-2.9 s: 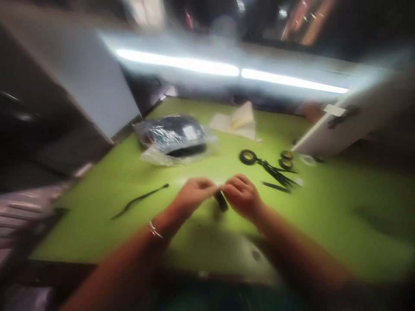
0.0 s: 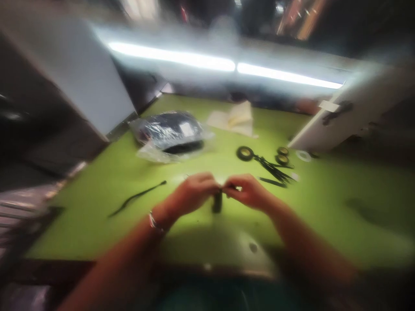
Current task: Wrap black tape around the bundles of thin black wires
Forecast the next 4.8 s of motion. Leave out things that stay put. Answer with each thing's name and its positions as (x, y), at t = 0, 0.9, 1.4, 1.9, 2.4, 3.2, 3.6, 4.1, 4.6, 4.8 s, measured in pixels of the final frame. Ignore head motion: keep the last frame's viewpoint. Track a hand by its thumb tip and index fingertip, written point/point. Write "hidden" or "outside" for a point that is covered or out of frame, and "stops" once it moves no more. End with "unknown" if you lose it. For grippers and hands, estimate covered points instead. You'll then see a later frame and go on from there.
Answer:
roll of black tape: (217, 202) (217, 198) (218, 201) (219, 204) (217, 189) (225, 187) (227, 185) (222, 200) (208, 206) (218, 205)
bundle of thin black wires: (221, 188) (217, 179) (229, 170) (216, 181) (217, 180) (219, 178) (222, 174) (220, 178) (217, 179) (217, 179)
left hand: (216, 189)/(220, 189) (224, 187)/(225, 181) (218, 206)/(225, 185) (222, 188)/(224, 184) (223, 185)/(226, 182) (227, 195)/(229, 194) (230, 196)/(229, 197) (227, 188)/(227, 184) (219, 181)/(220, 183) (220, 182)/(222, 184)
right hand: (224, 190)/(223, 193) (224, 182)/(225, 187) (235, 171)/(236, 175) (225, 185)/(224, 189) (228, 183)/(225, 186) (230, 178)/(228, 182) (231, 175)/(231, 180) (230, 179)/(229, 183) (226, 182)/(224, 183) (228, 181)/(225, 183)

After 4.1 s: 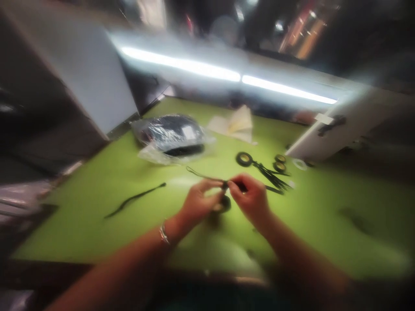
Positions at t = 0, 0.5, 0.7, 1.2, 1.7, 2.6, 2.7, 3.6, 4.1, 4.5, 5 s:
roll of black tape: (222, 204) (208, 210) (218, 208) (207, 210) (209, 211) (215, 199) (213, 198) (217, 200) (213, 202) (219, 208) (209, 206)
left hand: (227, 192)/(227, 188) (220, 184)/(221, 187) (221, 186)/(222, 187) (218, 183)/(218, 188) (217, 181)/(221, 189) (217, 180)/(217, 195) (217, 181)/(216, 194) (221, 188)/(220, 188) (219, 184)/(217, 191) (223, 191)/(222, 191) (219, 183)/(218, 197)
right hand: (230, 183)/(229, 188) (227, 186)/(225, 187) (229, 185)/(226, 187) (225, 187)/(221, 188) (228, 185)/(226, 189) (226, 188)/(219, 190) (226, 188)/(220, 191) (227, 186)/(224, 191) (222, 189)/(221, 190) (228, 187)/(226, 191) (227, 189)/(220, 186)

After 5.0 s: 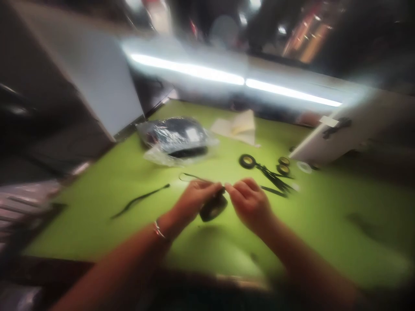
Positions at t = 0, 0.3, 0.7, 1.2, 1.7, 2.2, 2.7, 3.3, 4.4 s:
roll of black tape: (213, 207) (214, 205) (216, 205) (215, 209) (213, 217) (215, 216) (217, 219) (217, 218) (212, 214)
left hand: (223, 185)/(222, 198) (223, 186)/(221, 199) (225, 187)/(226, 194) (222, 188)/(224, 191) (220, 188)/(222, 194) (225, 187)/(225, 190) (227, 187)/(226, 193) (227, 190)/(226, 194) (226, 190)/(227, 186)
right hand: (231, 191)/(224, 188) (227, 192)/(221, 191) (229, 191)/(226, 195) (228, 185)/(225, 188) (226, 185)/(225, 193) (227, 187)/(226, 193) (227, 188)/(229, 198) (231, 186)/(230, 194) (230, 191)/(224, 192)

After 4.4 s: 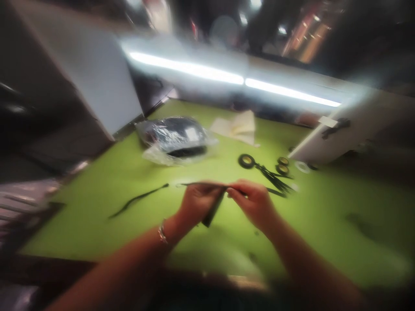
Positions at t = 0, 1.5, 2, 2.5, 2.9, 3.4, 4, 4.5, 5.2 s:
roll of black tape: (211, 213) (217, 206) (219, 209) (214, 203) (221, 205) (213, 209) (211, 210) (209, 208) (216, 207)
left hand: (225, 189)/(226, 185) (223, 185)/(221, 195) (222, 186)/(222, 191) (225, 187)/(223, 186) (230, 193)/(231, 191) (225, 189)/(224, 195) (222, 185)/(219, 198) (223, 188)/(222, 194) (224, 196)/(226, 199)
right hand: (229, 190)/(223, 191) (229, 190)/(227, 194) (231, 190)/(229, 195) (229, 191)/(227, 195) (231, 188)/(231, 194) (231, 189)/(227, 186) (228, 196)/(222, 192) (226, 191)/(221, 189) (230, 191)/(227, 194)

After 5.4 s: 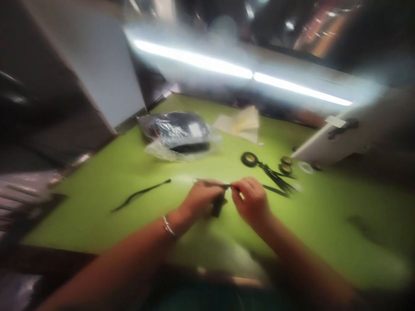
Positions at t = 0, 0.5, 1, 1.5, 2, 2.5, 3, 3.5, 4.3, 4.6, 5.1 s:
left hand: (225, 192)/(227, 190) (227, 184)/(228, 191) (224, 182)/(224, 190) (225, 179)/(225, 184) (225, 181)/(225, 188) (230, 187)/(226, 185) (226, 195)/(230, 187) (225, 181)/(220, 193) (230, 187)/(227, 188) (229, 189)/(228, 188) (226, 184)/(226, 189)
right hand: (235, 187)/(232, 191) (234, 188)/(229, 186) (232, 190)/(226, 186) (230, 189)/(229, 193) (231, 189)/(226, 188) (232, 188)/(227, 187) (236, 186)/(232, 188) (233, 191)/(223, 184) (232, 188)/(230, 190) stops

